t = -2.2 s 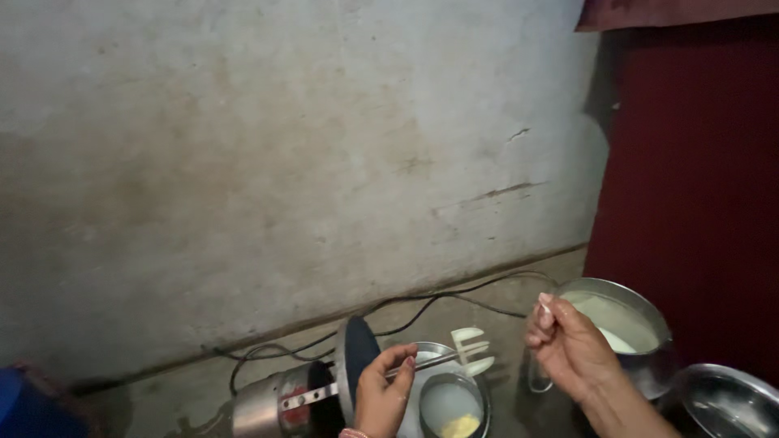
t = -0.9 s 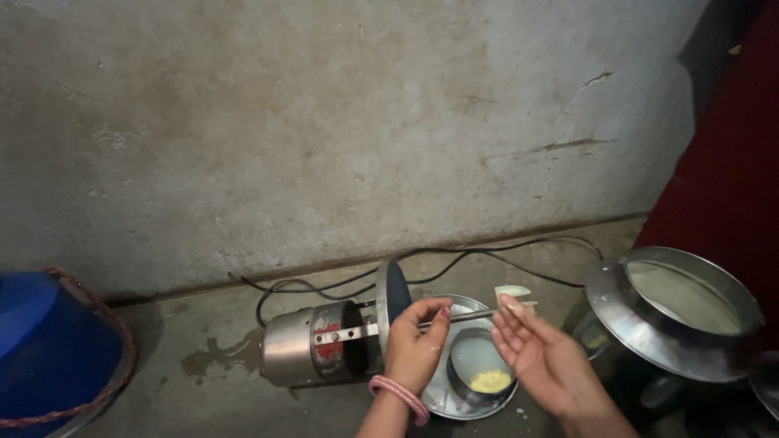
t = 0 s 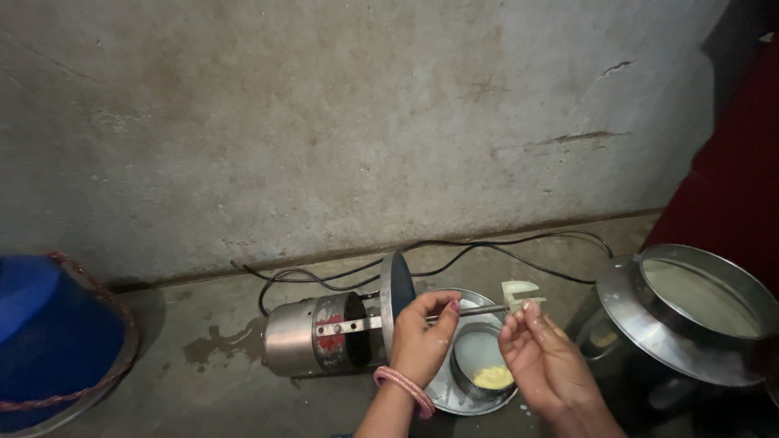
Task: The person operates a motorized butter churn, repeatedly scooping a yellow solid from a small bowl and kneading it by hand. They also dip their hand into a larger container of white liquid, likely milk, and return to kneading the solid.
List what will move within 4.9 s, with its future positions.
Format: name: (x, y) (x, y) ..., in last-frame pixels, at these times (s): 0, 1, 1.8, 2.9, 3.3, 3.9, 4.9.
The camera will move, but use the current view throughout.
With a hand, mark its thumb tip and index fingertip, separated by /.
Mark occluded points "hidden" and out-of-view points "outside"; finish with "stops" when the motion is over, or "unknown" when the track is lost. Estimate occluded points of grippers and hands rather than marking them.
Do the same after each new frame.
metal electric butter churn with white beater: (387, 320) (388, 320) (390, 322) (390, 326) (387, 322) (404, 318) (405, 320)
left hand: (454, 305)/(457, 299) (457, 308)/(459, 303) (459, 307)/(462, 303) (463, 312)/(465, 311) (446, 287)/(444, 277) (477, 313)/(479, 297) (488, 313)/(489, 310)
right hand: (536, 311)/(525, 308) (557, 317)/(525, 283) (530, 376)/(501, 345) (525, 406)/(499, 370) (549, 346)/(540, 331) (542, 340)/(545, 313) (513, 341)/(521, 315)

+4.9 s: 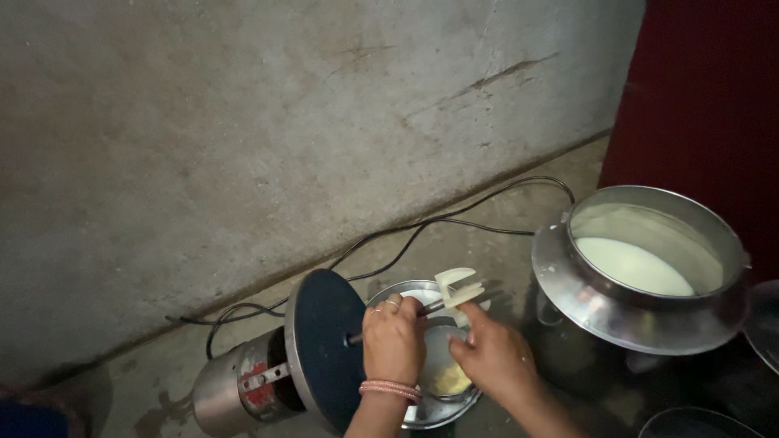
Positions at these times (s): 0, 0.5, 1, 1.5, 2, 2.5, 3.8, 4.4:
left hand: (418, 317)/(417, 314) (415, 314)/(415, 311) (421, 320)/(419, 312) (419, 318)/(415, 310) (425, 317)/(420, 314) (419, 340)/(401, 300) (393, 335)/(397, 312) (393, 324)/(397, 320)
right hand: (453, 339)/(459, 306) (439, 351)/(449, 291) (439, 336)/(454, 284) (439, 331)/(450, 290) (456, 315)/(449, 287) (509, 308)/(493, 318) (485, 357)/(497, 355) (473, 300)/(476, 299)

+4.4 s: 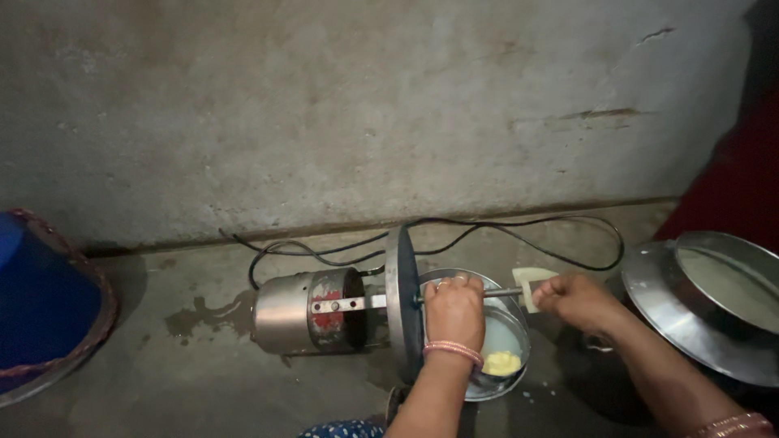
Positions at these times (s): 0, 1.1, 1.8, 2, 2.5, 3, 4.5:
right hand: (535, 299)/(535, 301) (552, 328)/(547, 325) (534, 379)/(507, 346) (526, 379)/(500, 343) (535, 333)/(535, 320) (565, 299)/(561, 307) (557, 322)/(536, 318)

